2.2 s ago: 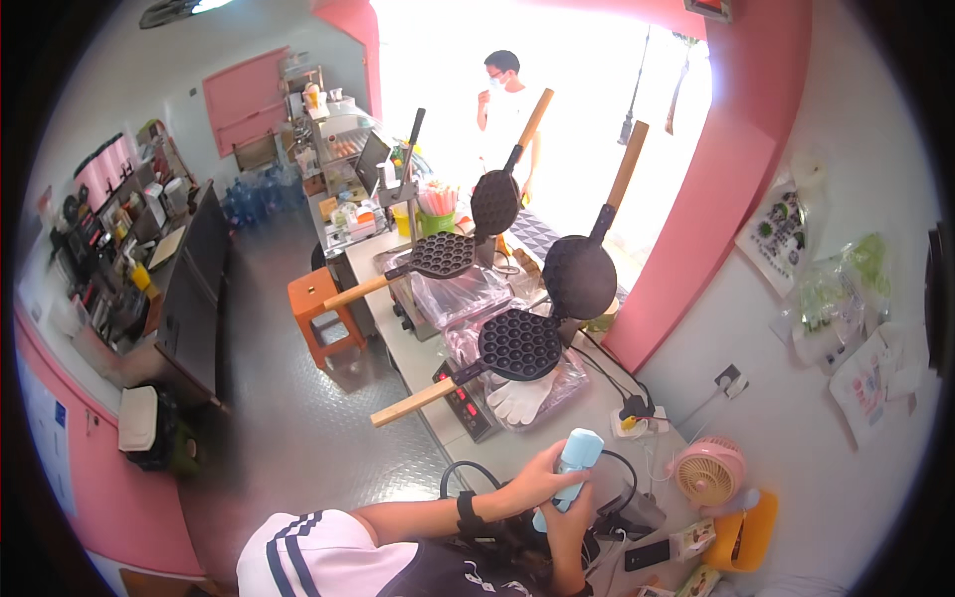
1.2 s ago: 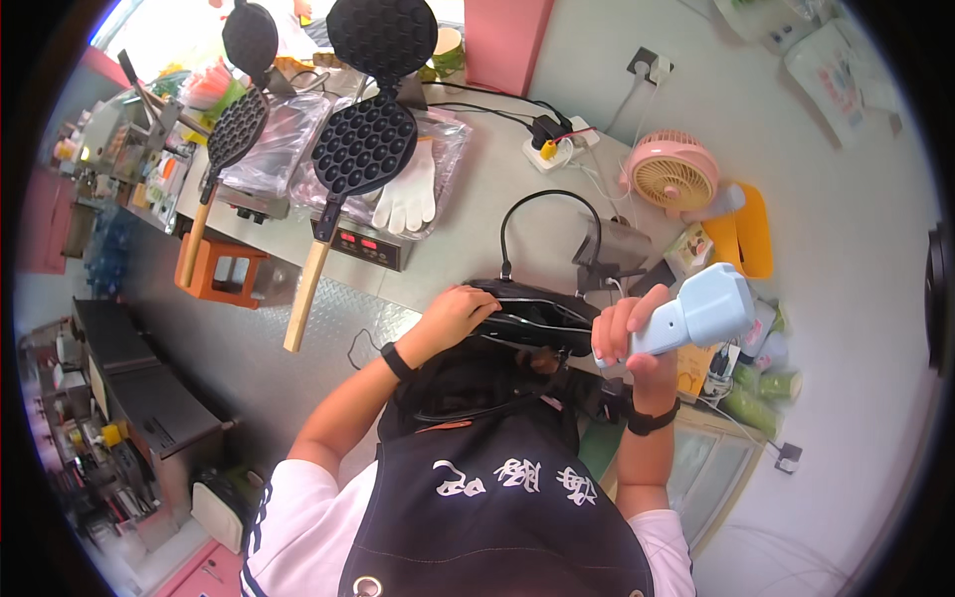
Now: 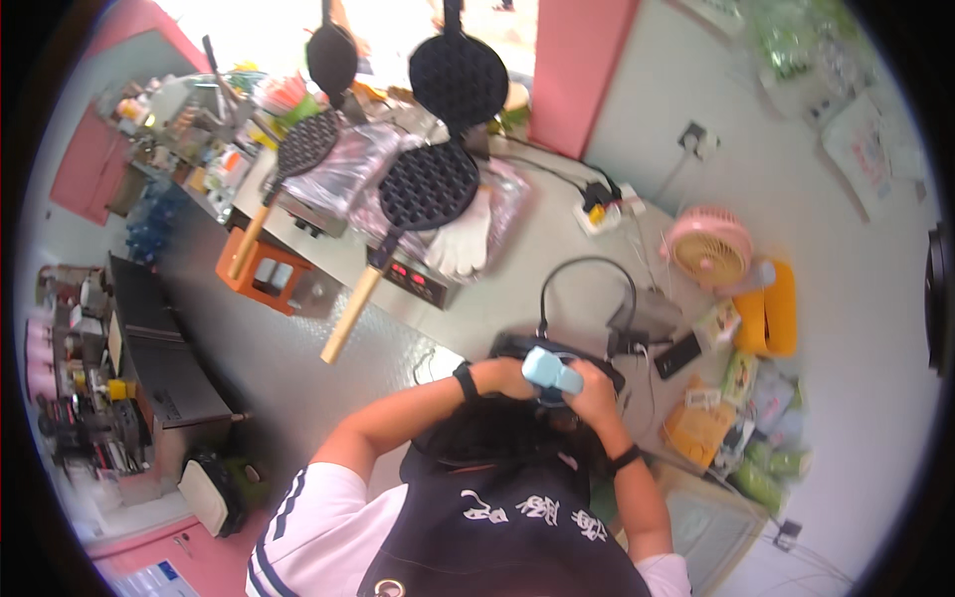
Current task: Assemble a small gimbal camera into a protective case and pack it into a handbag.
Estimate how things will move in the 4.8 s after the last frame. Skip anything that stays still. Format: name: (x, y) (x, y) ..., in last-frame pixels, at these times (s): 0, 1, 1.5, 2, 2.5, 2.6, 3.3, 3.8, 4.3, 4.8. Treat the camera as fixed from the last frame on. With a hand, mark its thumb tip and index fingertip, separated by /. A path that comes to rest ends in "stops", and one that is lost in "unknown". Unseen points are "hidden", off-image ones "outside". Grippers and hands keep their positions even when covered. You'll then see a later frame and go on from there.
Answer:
left hand: (538, 389)/(543, 383) (533, 415)/(563, 396) (544, 405)/(555, 397) (523, 362)/(522, 359) (546, 394)/(544, 372) (547, 393)/(548, 367) (539, 399)/(547, 370) (511, 373)/(524, 364) (513, 366)/(525, 360) (562, 401)/(591, 353)
right hand: (567, 380)/(569, 369) (568, 380)/(563, 366) (558, 384)/(552, 368) (559, 381)/(546, 362) (558, 382)/(548, 365) (559, 379)/(549, 361) (549, 374)/(542, 362) (554, 383)/(552, 365) (598, 402)/(596, 390) (614, 404)/(617, 393)

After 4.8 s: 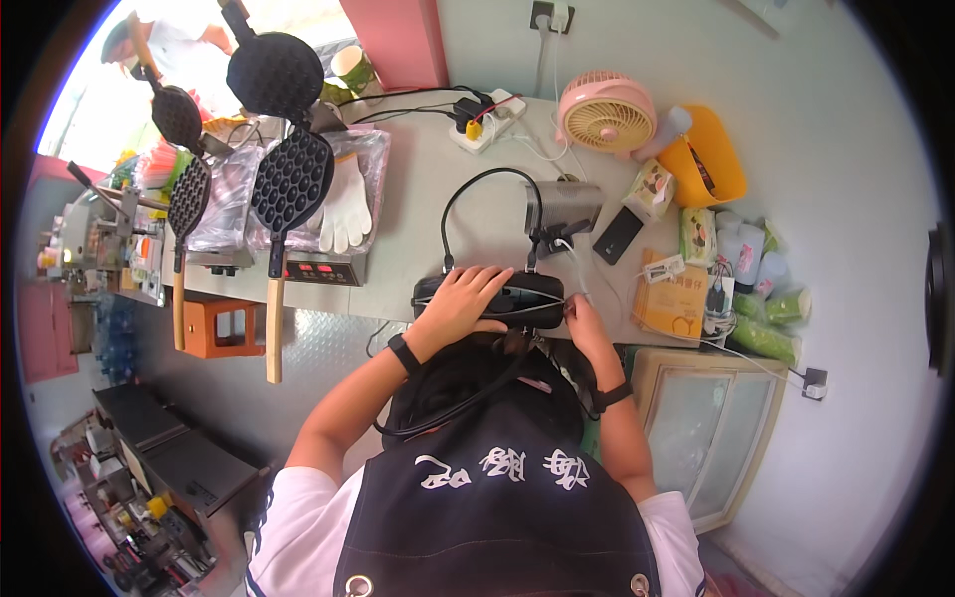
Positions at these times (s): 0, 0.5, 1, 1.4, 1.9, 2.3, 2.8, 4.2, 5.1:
black handbag: (492, 301) (486, 305) (473, 303) (484, 303) (477, 303) (479, 305) (486, 303) (462, 341) (777, 212)
left hand: (502, 326)/(509, 268) (515, 315)/(521, 272) (521, 302)/(525, 268) (479, 296)/(480, 260) (414, 294)/(415, 272) (432, 355)/(416, 305) (450, 274)/(441, 243) (417, 327)/(390, 279) (417, 284)/(418, 267)
right hand: (568, 308)/(568, 295) (522, 307)/(530, 311) (515, 313)/(519, 294) (518, 317)/(523, 274) (519, 321)/(526, 276) (527, 345)/(528, 264) (524, 320)/(552, 234) (557, 344)/(571, 328) unknown

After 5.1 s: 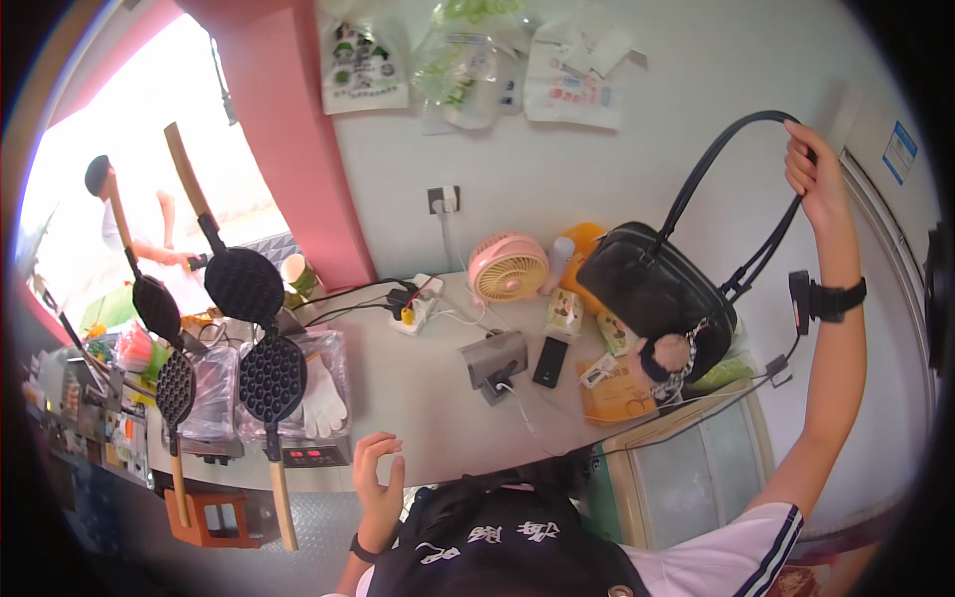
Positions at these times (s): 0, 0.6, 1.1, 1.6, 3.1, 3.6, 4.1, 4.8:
black handbag: (657, 298) (668, 257) (639, 242) (622, 246) (622, 256) (630, 245) (637, 271) (623, 263)
left hand: (398, 457)/(395, 443) (453, 469)/(452, 461) (456, 496)/(454, 488) (470, 490)/(469, 482) (492, 474)/(497, 461) (478, 483)/(479, 472) stops
right hand: (789, 115)/(806, 146) (737, 128)/(744, 144) (714, 116)/(718, 131) (690, 136)/(693, 151) (672, 169)/(672, 172) (666, 121)/(672, 119) (630, 135)/(629, 128) (630, 178)/(625, 162)

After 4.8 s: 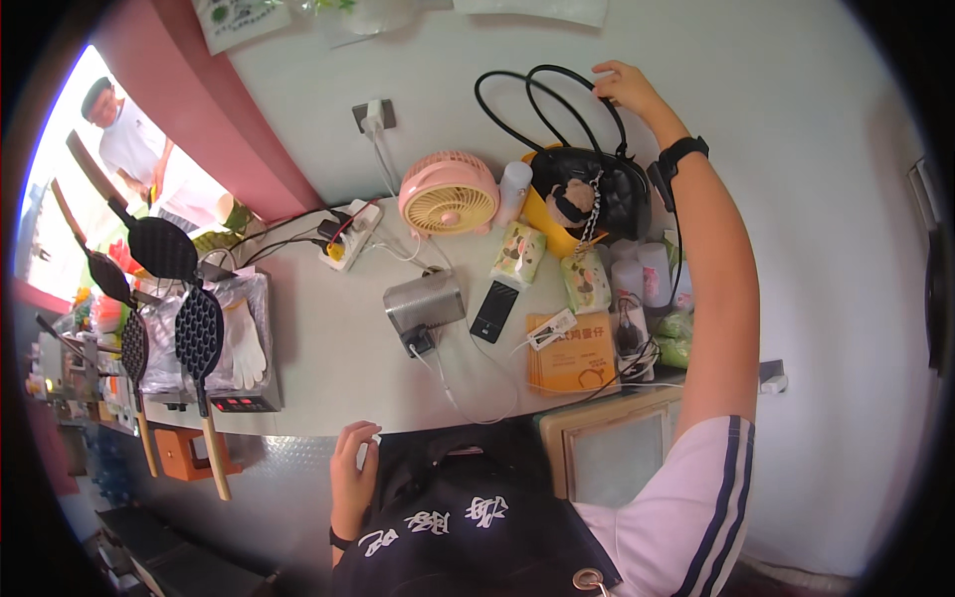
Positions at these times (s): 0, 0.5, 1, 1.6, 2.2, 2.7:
black handbag: (588, 191) (567, 195) stops
dark power bank with white cable: (418, 340) (418, 340) (418, 340) (446, 344) (462, 336) (471, 340)
left hand: (372, 443)/(375, 429) (341, 433)/(345, 421) (396, 395)/(393, 360) (455, 359)/(435, 339) (460, 349)/(446, 325) (433, 413)/(430, 386)
right hand: (592, 86)/(589, 67) (595, 231)/(582, 203) outside (442, 405)/(443, 396) (438, 425)/(440, 414) (400, 434)/(397, 428)

